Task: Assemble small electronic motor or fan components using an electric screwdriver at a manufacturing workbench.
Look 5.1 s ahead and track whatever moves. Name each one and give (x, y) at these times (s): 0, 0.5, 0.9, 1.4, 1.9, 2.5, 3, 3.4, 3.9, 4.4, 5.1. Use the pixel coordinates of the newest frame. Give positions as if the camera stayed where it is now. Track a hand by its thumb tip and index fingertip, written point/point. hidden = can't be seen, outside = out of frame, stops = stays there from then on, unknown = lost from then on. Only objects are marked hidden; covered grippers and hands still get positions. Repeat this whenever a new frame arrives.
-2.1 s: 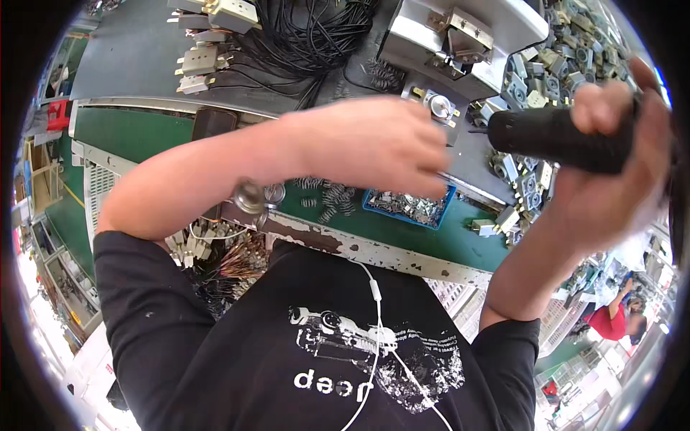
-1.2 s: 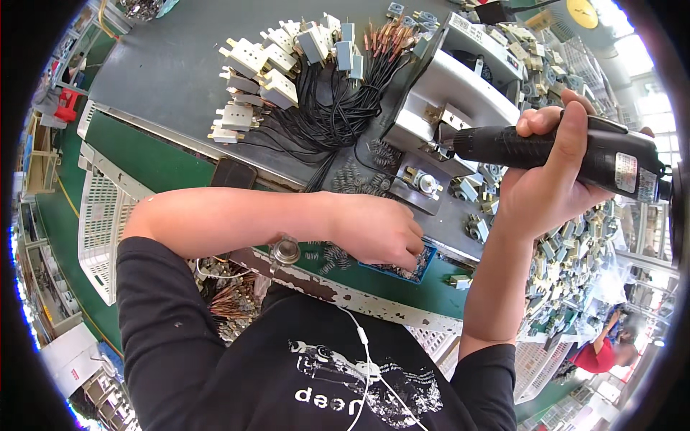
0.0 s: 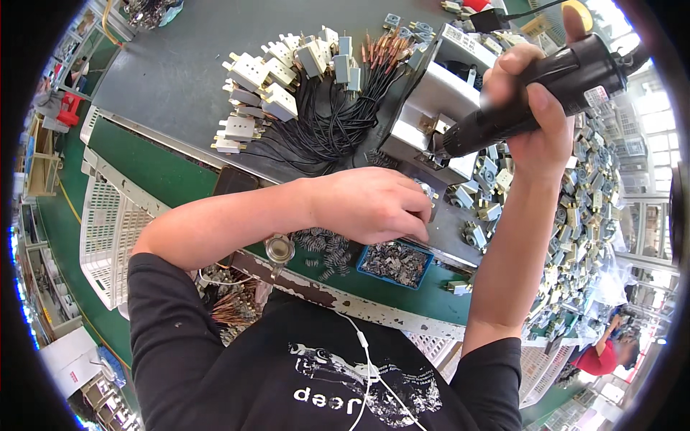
black electric screwdriver: (541, 95) (554, 133) (554, 172) (545, 161) (555, 188) (540, 184) (535, 165) (529, 156) (508, 129) (505, 135) (572, 158)
thermostat assembly with disc and cable: (429, 193) (429, 193) (429, 193) (429, 193) (429, 193) (429, 193) (429, 193) (429, 193) (429, 193) (429, 193) (417, 204)
left hand: (399, 234)/(419, 238) (403, 195)/(402, 187) (400, 198)/(401, 191) (398, 197)/(401, 191) (403, 208)/(401, 189) (413, 206)/(403, 191) (401, 197)/(403, 189) (401, 197)/(400, 188) (402, 196)/(402, 183) (404, 198)/(399, 179) (398, 212)/(420, 199)
right hand: (530, 76)/(544, 8) (530, 88)/(533, 76) (528, 131)/(527, 115) (512, 123)/(564, 101) (535, 143)/(600, 123) (523, 143)/(602, 116) (511, 124)/(597, 101) (497, 117)/(583, 94) (459, 110)/(534, 50) (440, 130)/(479, 90) (567, 119)/(599, 117)

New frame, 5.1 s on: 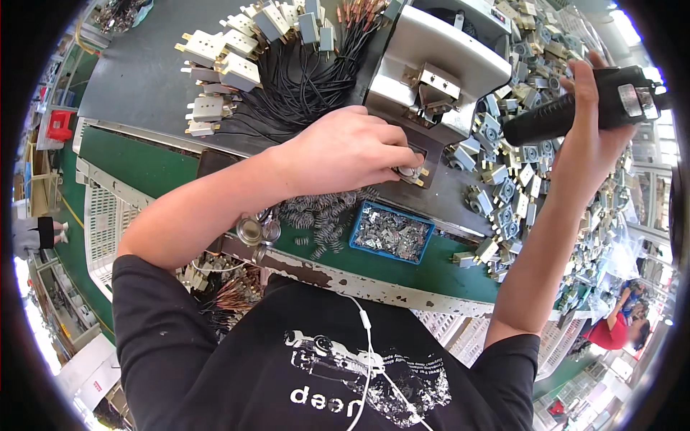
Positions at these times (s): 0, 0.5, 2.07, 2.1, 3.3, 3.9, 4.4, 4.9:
black electric screwdriver: (582, 108) (530, 79) stops
thermostat assembly with disc and cable: (409, 169) (297, 25) hidden hidden hidden hidden hidden hidden
round metal disc with black cable: hidden hidden hidden hidden (266, 228) (388, 251) (442, 228) (416, 250)
brass-faced disc with black cable: (250, 231) (250, 231) (250, 231) (250, 231) (211, 193) (226, 207) (237, 218) (237, 218)
left hand: (389, 181)/(412, 164) (284, 17)/(287, 2) (335, 98)/(367, 99) (337, 98)/(367, 100) (264, 185)/(249, 180) (274, 181)/(263, 176) (390, 149)/(408, 136) (399, 156)/(410, 152)
right hand: (571, 65)/(606, 67) (488, 147)/(485, 127) (316, 242)/(286, 194) (298, 252)/(265, 199) (306, 234)/(281, 213) (356, 252)/(362, 237) (416, 204)/(393, 208) (391, 224)/(368, 221)

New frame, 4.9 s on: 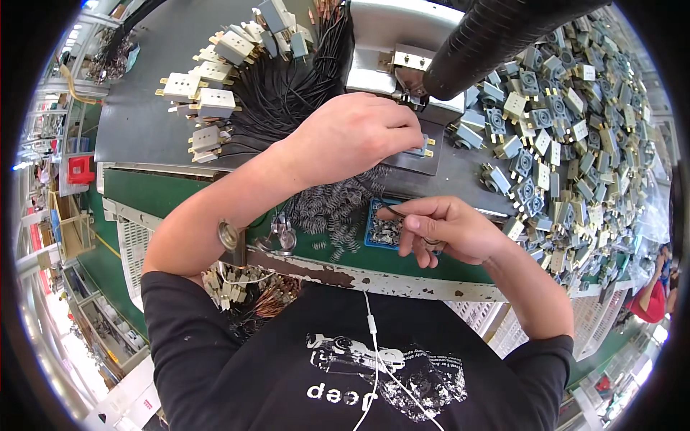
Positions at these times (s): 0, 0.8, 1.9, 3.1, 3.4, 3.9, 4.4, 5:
black electric screwdriver: (507, 27) (507, 27) (507, 27) (507, 27) (561, 93) (550, 30) outside (548, 83)
round metal disc with black cable: (433, 241) (460, 183) (425, 177) (417, 141) (415, 141) (421, 144) (416, 140) (418, 138)
left hand: (399, 146)/(410, 140) (383, 184)/(398, 177) (387, 189)/(380, 172) (399, 153)/(414, 135) (398, 153)/(412, 132) (401, 155)/(418, 135) (399, 152)/(415, 134) (398, 150)/(417, 131)
right hand: (402, 218)/(382, 217) (443, 202)/(437, 176) (423, 196)/(413, 162) unknown

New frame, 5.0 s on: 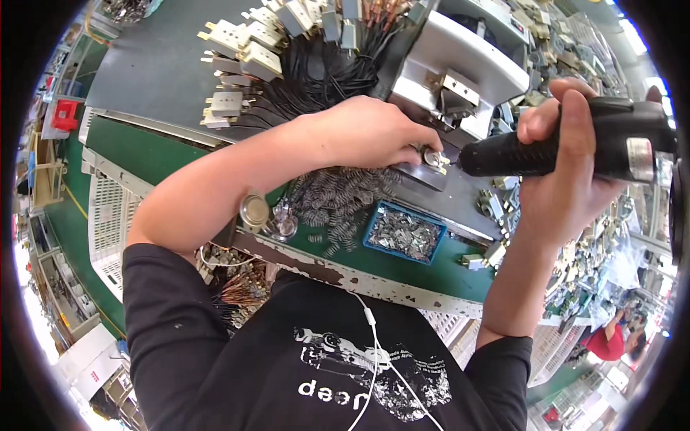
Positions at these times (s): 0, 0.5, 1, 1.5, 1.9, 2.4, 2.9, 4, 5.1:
black electric screwdriver: (571, 144) (561, 138) (550, 153) (544, 157) (577, 199) (580, 126) (571, 119) (567, 128) (534, 100)
left hand: (413, 163)/(432, 150) (415, 167)/(432, 153) (417, 164)/(436, 149) (411, 167)/(426, 155) (393, 236)/(393, 233) (405, 253)/(410, 241) (411, 242)/(417, 237) (408, 165)/(409, 158) (411, 167)/(412, 145)
right hand: (562, 92)/(594, 65) (535, 96)/(605, 69) (541, 104)/(533, 94) (549, 104)/(544, 79) (656, 187)/(630, 134) (609, 86)/(623, 81) (585, 46)/(603, 60) (526, 80)/(582, 53) (455, 75)/(483, 55)

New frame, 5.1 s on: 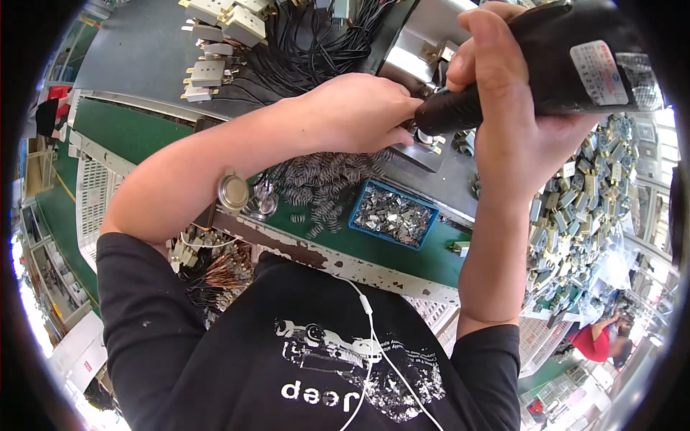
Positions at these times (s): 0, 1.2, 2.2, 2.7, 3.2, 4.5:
black electric screwdriver: (544, 73) (581, 100) stops
gray housing with brass terminals: (428, 141) (450, 85) hidden hidden hidden hidden
gray housing with brass terminals: hidden hidden (454, 175) (451, 179) (448, 170) (435, 143)
left hand: (404, 143)/(405, 120) (391, 98)/(412, 84) (348, 184)/(354, 171) (238, 251)/(224, 225) (308, 249)/(307, 234) (353, 118)/(368, 107)
right hand: (458, 36)/(490, 19) (588, 138)/(618, 136) (446, 194)/(467, 152) (448, 197)/(467, 157) (448, 187)/(463, 144) (436, 163)/(444, 131)

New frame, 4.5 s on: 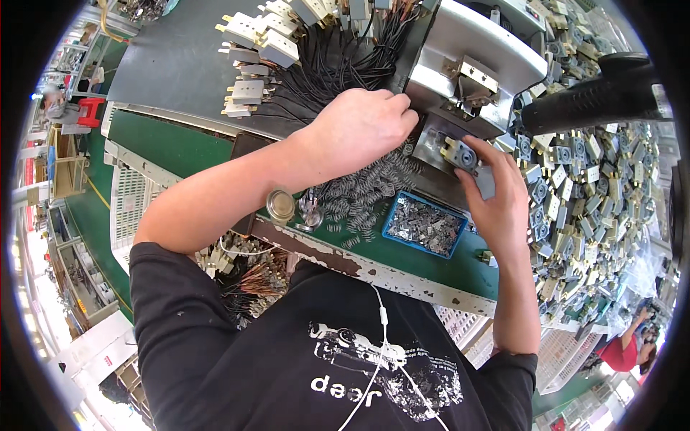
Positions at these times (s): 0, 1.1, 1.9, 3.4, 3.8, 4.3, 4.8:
brass-faced disc with black cable: (280, 205) (280, 205) (280, 205) (280, 205) (280, 205) (280, 205) (387, 211)
gray housing with brass terminals: (460, 154) hidden hidden hidden hidden (446, 147) (446, 147)
small tangled coil springs: hidden (412, 117) (409, 119) (414, 116) (416, 109) (361, 82) (342, 83)
left hand: (383, 133)/(396, 122) (390, 119)/(414, 106) (397, 126)/(408, 95) (406, 120)/(414, 101) (397, 105)/(402, 89) (361, 93)/(372, 77) (338, 96)/(351, 76)
right hand: (463, 174)/(468, 141) (426, 129)/(433, 99) (419, 132)/(420, 113) (422, 133)/(428, 106) (416, 142)/(425, 118) (335, 212)/(324, 199) (353, 187)/(347, 175)

